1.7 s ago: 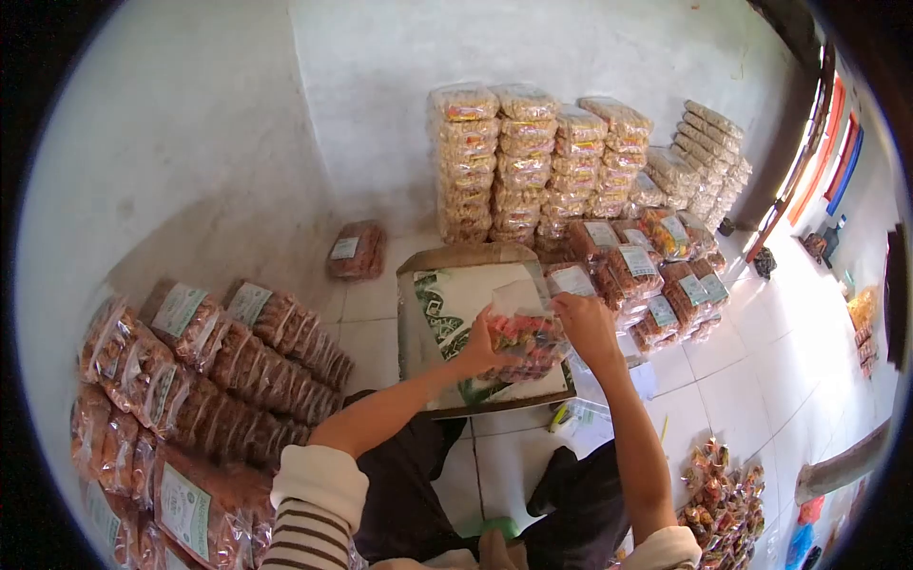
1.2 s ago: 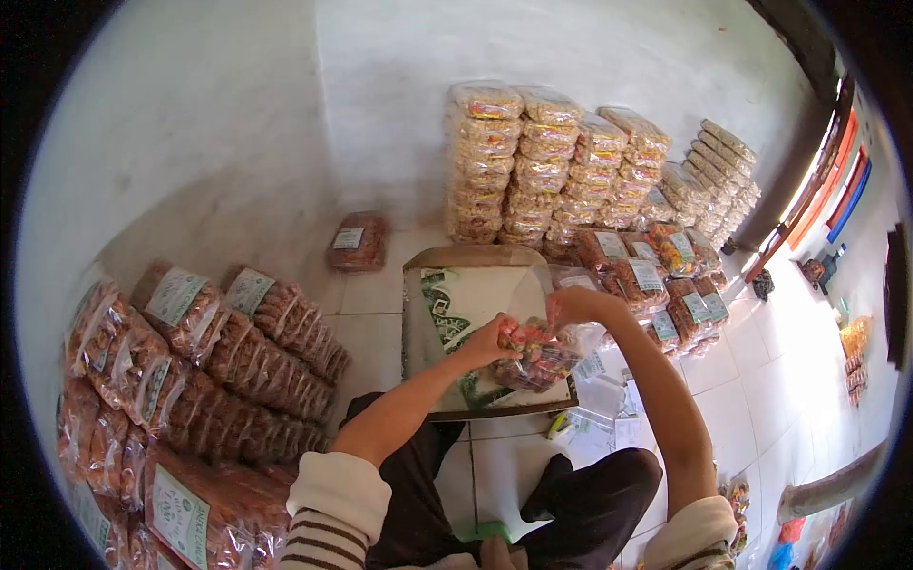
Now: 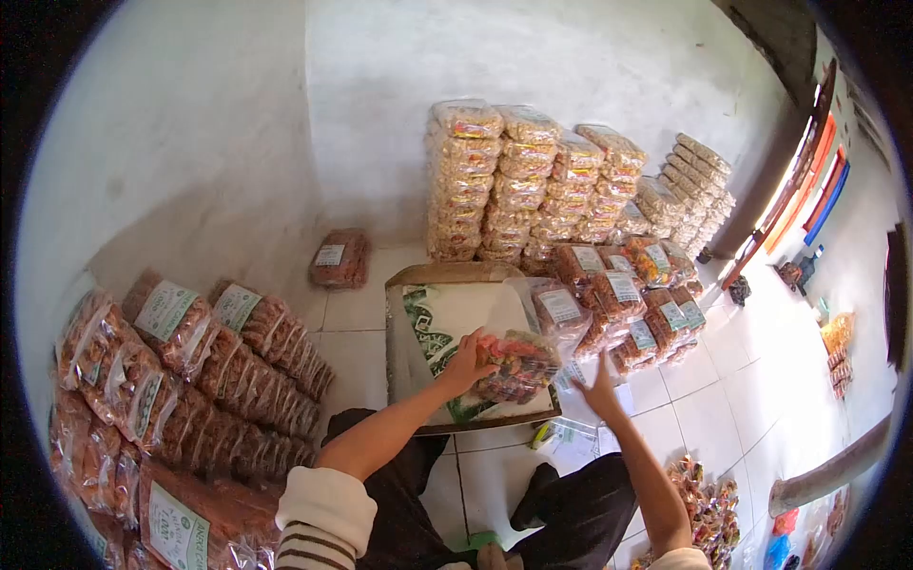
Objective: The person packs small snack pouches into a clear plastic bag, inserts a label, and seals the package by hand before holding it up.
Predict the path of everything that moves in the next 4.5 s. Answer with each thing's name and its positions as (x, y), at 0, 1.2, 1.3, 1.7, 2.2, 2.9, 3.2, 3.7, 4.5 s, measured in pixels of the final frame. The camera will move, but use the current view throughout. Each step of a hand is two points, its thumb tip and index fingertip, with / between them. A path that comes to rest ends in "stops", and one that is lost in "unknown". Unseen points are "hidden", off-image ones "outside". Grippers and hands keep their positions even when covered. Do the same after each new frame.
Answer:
left hand: (497, 368)/(481, 326) (522, 363)/(523, 347) (526, 359)/(526, 346) (541, 332)/(531, 321) (513, 353)/(502, 336) (522, 355)/(512, 330) (533, 342)/(528, 334) (534, 331)/(530, 332) (534, 319)/(520, 327)
right hand: (573, 374)/(605, 342) (541, 371)/(550, 339) (541, 370)/(547, 341) (549, 339)/(558, 328) (547, 326)/(546, 324) (548, 327)/(548, 325) (547, 328)/(547, 327) (547, 346)/(553, 343) (555, 337)/(560, 333)

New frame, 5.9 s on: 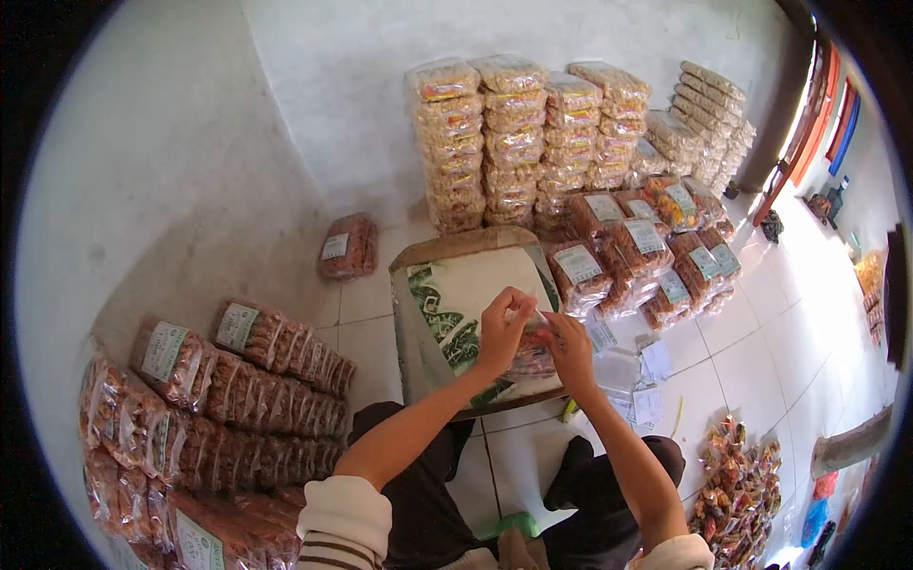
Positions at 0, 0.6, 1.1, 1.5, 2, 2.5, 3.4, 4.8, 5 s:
clear plastic bag of snack pouches: (532, 352) (529, 352) (528, 350) (529, 349) (527, 349) (513, 352) (524, 344) stops
left hand: (531, 298)/(522, 309) (523, 294)/(514, 298) (517, 277)/(506, 298) (526, 288)/(511, 302) (517, 285)/(496, 302) (469, 254)/(470, 277) (522, 299)/(512, 280) (524, 289)/(516, 294) (521, 282)/(512, 290)
right hand: (543, 336)/(546, 311) (535, 334)/(541, 324) (535, 326)/(540, 321) (539, 322)/(541, 318) (554, 314)/(555, 314) (531, 315)/(537, 312) (530, 305)/(534, 312) (529, 304)/(532, 305) (528, 312)/(531, 307)

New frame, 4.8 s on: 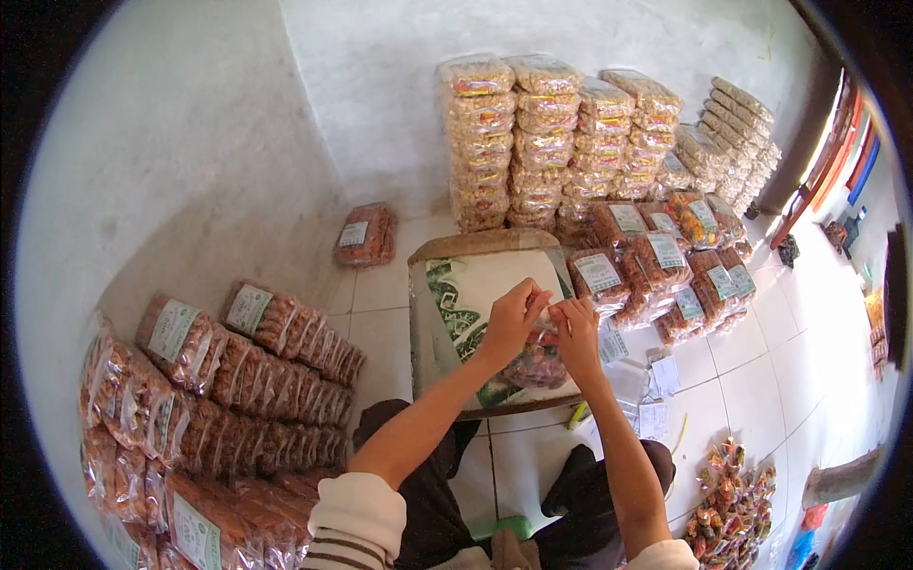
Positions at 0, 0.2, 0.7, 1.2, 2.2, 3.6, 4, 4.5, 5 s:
left hand: (548, 296)/(539, 300) (546, 289)/(536, 296) (556, 357)/(539, 329) (552, 355)/(527, 318) (552, 333)/(549, 310) (547, 318)/(539, 318) (551, 323)/(541, 320) (549, 325)/(539, 322) (546, 319)/(533, 317)
right hand: (552, 312)/(554, 312) (549, 320)/(553, 314) (559, 313)/(560, 315) (563, 315)/(561, 311) (562, 313)/(564, 315) (554, 321)/(562, 299) (557, 310)/(562, 301) (589, 287)/(586, 288) (568, 305)/(573, 301)

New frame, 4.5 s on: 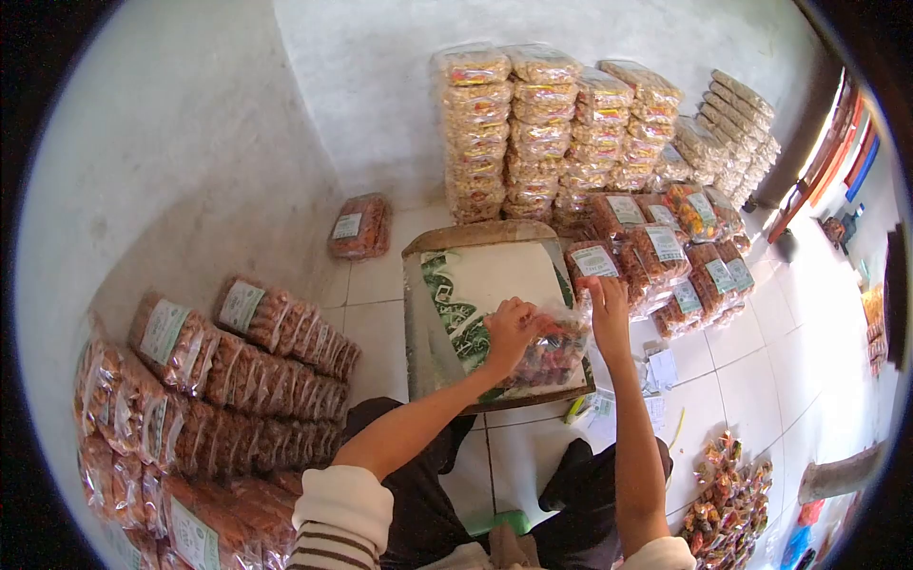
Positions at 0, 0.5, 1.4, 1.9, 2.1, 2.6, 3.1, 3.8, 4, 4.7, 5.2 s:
left hand: (547, 320)/(537, 317) (544, 314)/(530, 312) (542, 314)/(530, 310) (543, 320)/(532, 314) (541, 313)/(539, 311) (548, 317)/(537, 309) (551, 321)/(536, 320) (554, 342)/(540, 330) (551, 340)/(536, 331) stops
right hand: (589, 282)/(585, 282) (566, 300)/(572, 296) (547, 304)/(552, 296) (562, 295)/(561, 300) (564, 293)/(563, 302) (561, 297)/(560, 306) (557, 300)/(560, 309) (555, 319)/(560, 320) (556, 325)/(560, 318) (562, 348)/(565, 338) (560, 346)/(562, 336)

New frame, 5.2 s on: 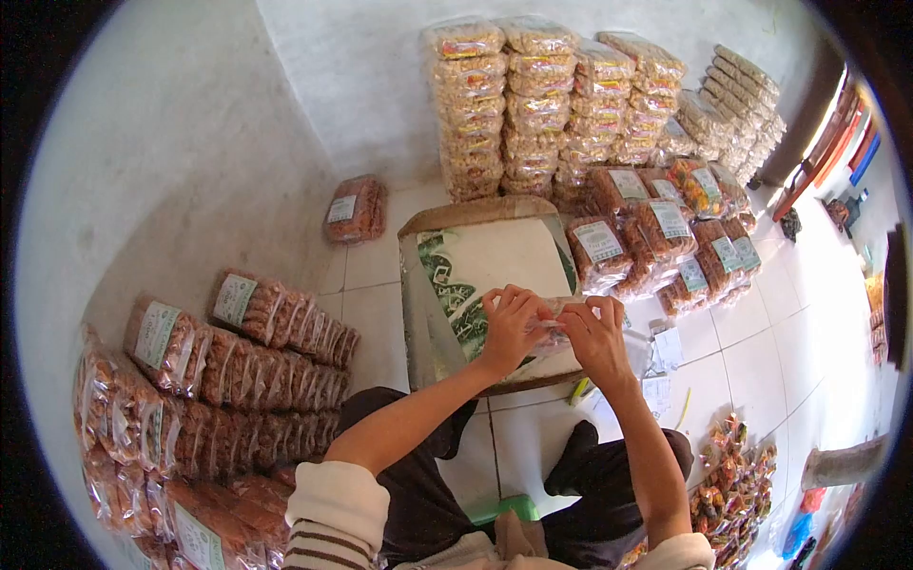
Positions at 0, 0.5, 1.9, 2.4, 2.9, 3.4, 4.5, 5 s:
right hand: (563, 331)/(564, 320) (565, 324)/(563, 316) (568, 316)/(569, 305) (567, 305)/(568, 302) (569, 308)/(566, 298) (574, 320)/(563, 301) (570, 323)/(570, 312) (573, 320)/(575, 320)

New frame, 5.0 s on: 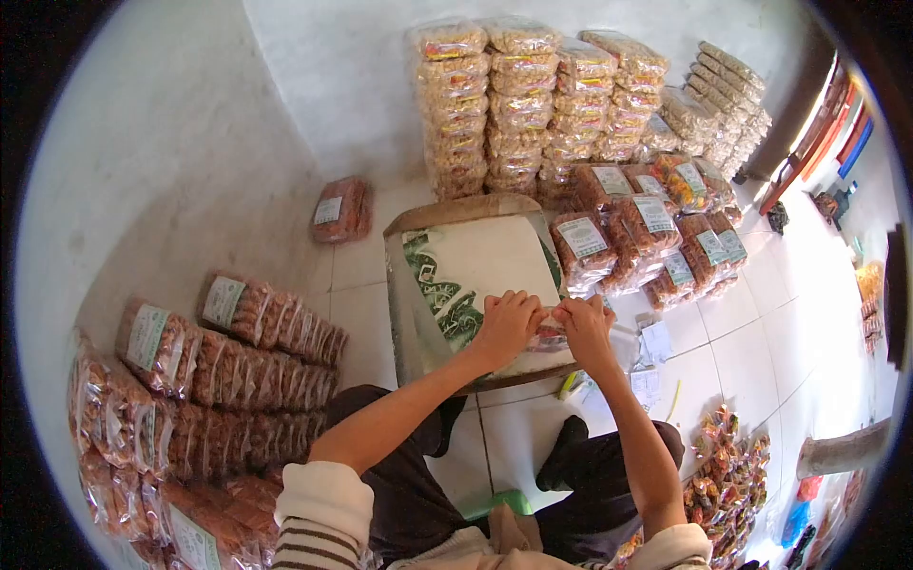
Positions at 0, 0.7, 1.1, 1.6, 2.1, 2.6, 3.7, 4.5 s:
clear plastic bag of snack pouches: (546, 329) (531, 330) (526, 332) (522, 337) (521, 339) (532, 344) stops
left hand: (542, 313)/(536, 312) (538, 307)/(527, 303) (533, 303)/(521, 290) (535, 302)/(526, 298) (539, 312)/(533, 306) (524, 328)/(529, 315) (535, 321)/(536, 308) (539, 324)/(535, 314)
right hand: (557, 314)/(559, 313) (553, 331)/(550, 309) (549, 330)/(548, 314) (551, 328)/(548, 316) (547, 326)/(545, 313) (549, 329)/(549, 314) (558, 320)/(556, 310) (547, 321)/(555, 313)

